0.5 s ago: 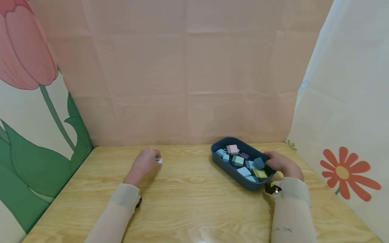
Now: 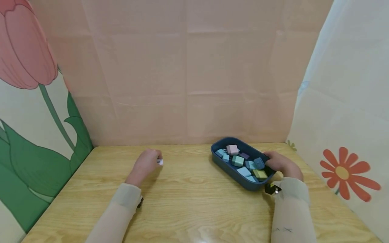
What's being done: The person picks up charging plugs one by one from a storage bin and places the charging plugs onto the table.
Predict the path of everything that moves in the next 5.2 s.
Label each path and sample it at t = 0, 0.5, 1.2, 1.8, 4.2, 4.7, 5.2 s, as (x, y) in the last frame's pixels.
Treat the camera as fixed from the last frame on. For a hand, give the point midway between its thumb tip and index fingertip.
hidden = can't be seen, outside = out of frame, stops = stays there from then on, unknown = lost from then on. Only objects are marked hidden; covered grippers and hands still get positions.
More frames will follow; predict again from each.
pale lavender charging plug: (160, 162) (161, 166) stops
left hand: (170, 163) (170, 167) (172, 173) (172, 170) (209, 163) (259, 172) (257, 172)

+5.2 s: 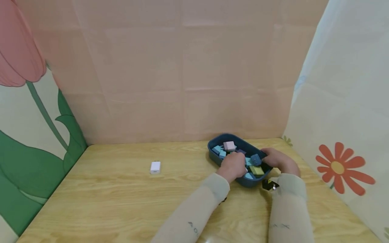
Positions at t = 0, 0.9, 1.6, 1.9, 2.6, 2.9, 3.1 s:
light blue charging plug: hidden (237, 173) (238, 172) (238, 172) (239, 165) (223, 156) (215, 153)
left hand: (254, 168) (247, 173) (246, 174) (246, 174) (250, 167) (235, 155) (229, 153)

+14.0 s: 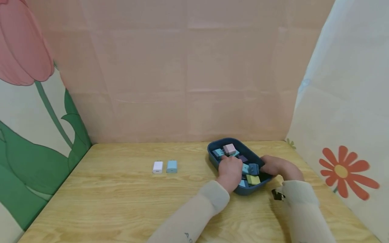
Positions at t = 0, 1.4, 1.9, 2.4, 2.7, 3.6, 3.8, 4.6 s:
small sky blue charging plug: hidden hidden (224, 156) (206, 154) (196, 154) (187, 161) (188, 162) (188, 166)
left hand: (246, 168) (245, 157) (231, 151) (215, 151) (207, 152) (198, 160) (198, 162) (199, 166)

